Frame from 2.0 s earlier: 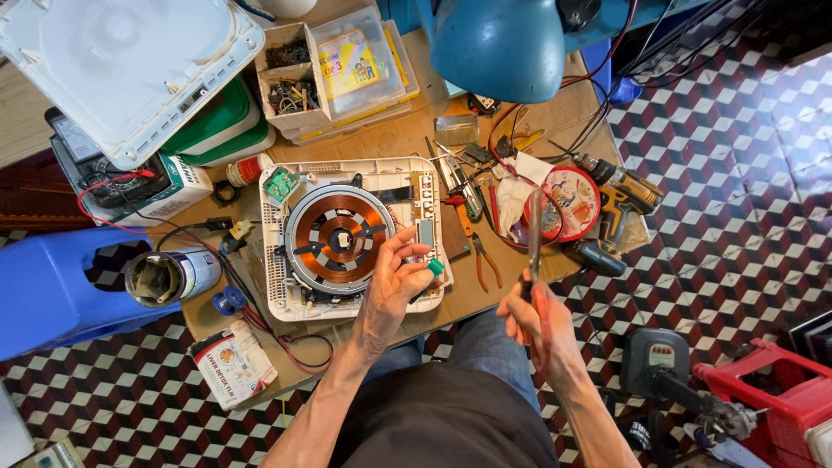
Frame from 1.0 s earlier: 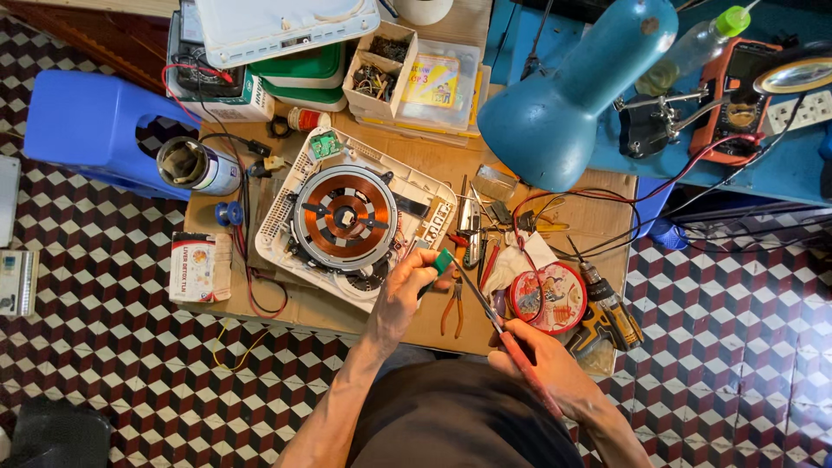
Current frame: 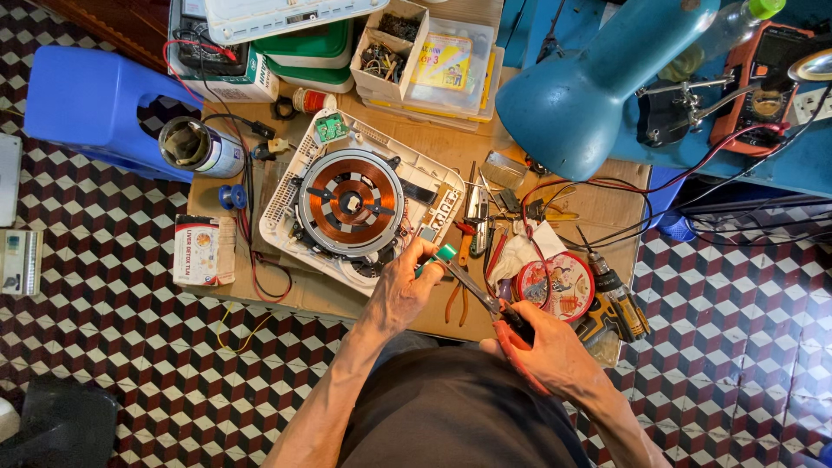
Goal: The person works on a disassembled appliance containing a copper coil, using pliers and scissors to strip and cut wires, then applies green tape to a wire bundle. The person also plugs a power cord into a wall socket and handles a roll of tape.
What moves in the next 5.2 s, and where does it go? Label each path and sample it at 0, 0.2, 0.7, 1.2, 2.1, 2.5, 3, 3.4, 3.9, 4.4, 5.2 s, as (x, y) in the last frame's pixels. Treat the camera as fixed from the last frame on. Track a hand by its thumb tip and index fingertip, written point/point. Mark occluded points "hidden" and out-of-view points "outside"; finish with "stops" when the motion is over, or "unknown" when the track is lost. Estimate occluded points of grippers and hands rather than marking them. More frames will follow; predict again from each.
orange-handled scissors: (497, 309) (498, 310) (496, 313) (498, 313) (553, 338) (543, 331) (540, 329) (533, 324) (534, 317) (533, 320) (512, 271)
roll of green tape: (439, 257) (440, 258) (428, 270) (426, 272) (470, 300) (462, 311) stops
small piece of green tape: hidden hidden hidden (445, 259) (511, 278) (495, 281) (494, 287) (489, 279) (485, 281) (485, 287) (429, 294)
left hand: (438, 264)/(438, 267) (438, 263)/(438, 268) (440, 266)/(438, 271) (442, 267)/(440, 272) (491, 303)/(479, 281) (479, 256)/(495, 278) (489, 279)/(493, 282) (484, 265)/(488, 266) (472, 267)/(479, 286) (480, 281)/(481, 287) (419, 290)/(426, 297)
right hand: (487, 342)/(507, 325) (485, 344)/(507, 324) (487, 350)/(506, 326) (487, 348)/(505, 327) (546, 358)/(580, 341) (549, 350)/(573, 331) (544, 350)/(573, 334) (539, 346)/(562, 331) (540, 339)/(572, 325) (541, 342)/(569, 322) (499, 297)/(527, 283)

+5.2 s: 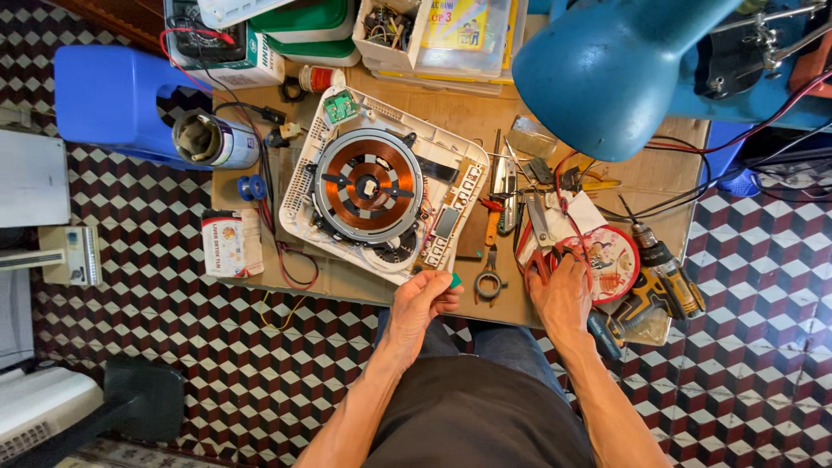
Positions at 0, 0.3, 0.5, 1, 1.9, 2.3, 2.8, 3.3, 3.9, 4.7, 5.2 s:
small piece of green tape: (455, 279) (438, 263) (431, 247) (419, 225) (444, 216) (432, 219) (425, 219) (423, 219) stops
thin wire bundle: (428, 243) (428, 243) (428, 243) (428, 243) (429, 224) (426, 233) stops
left hand: (445, 277)/(453, 282) (428, 260)/(435, 270) (420, 244)/(428, 254) (403, 222)/(412, 231) (424, 221)/(427, 223) (414, 223)/(418, 226) (414, 225)/(416, 224) stops
right hand: (532, 274)/(562, 258) (523, 267)/(537, 264) (450, 256)/(445, 250) (423, 236)/(422, 233) (449, 220)/(449, 220) (438, 221)/(437, 222) (431, 221)/(430, 223) (428, 222)/(427, 225) stops

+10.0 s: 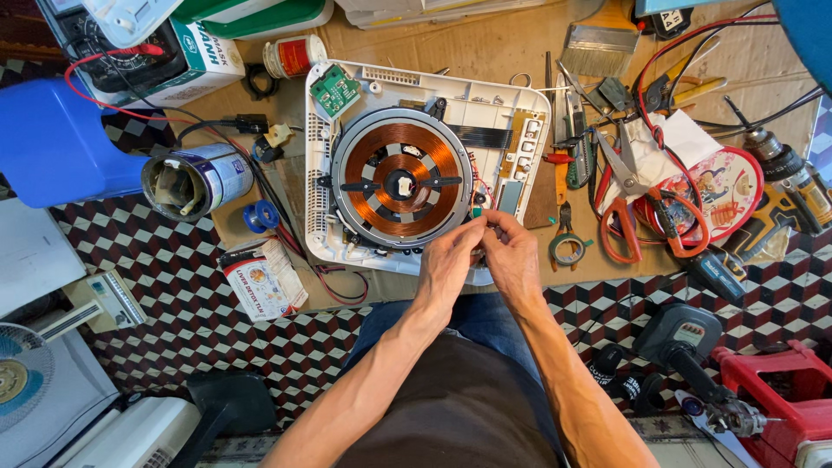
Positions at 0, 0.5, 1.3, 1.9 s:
small piece of green tape: (477, 212) (490, 208) (496, 209) (497, 213)
left hand: (472, 227)/(480, 221) (462, 212)/(470, 211) (483, 218)/(488, 213) (486, 219)/(488, 216)
right hand: (481, 226)/(479, 216) (483, 221)/(485, 214) (501, 215)/(495, 212) (495, 224)/(495, 215)

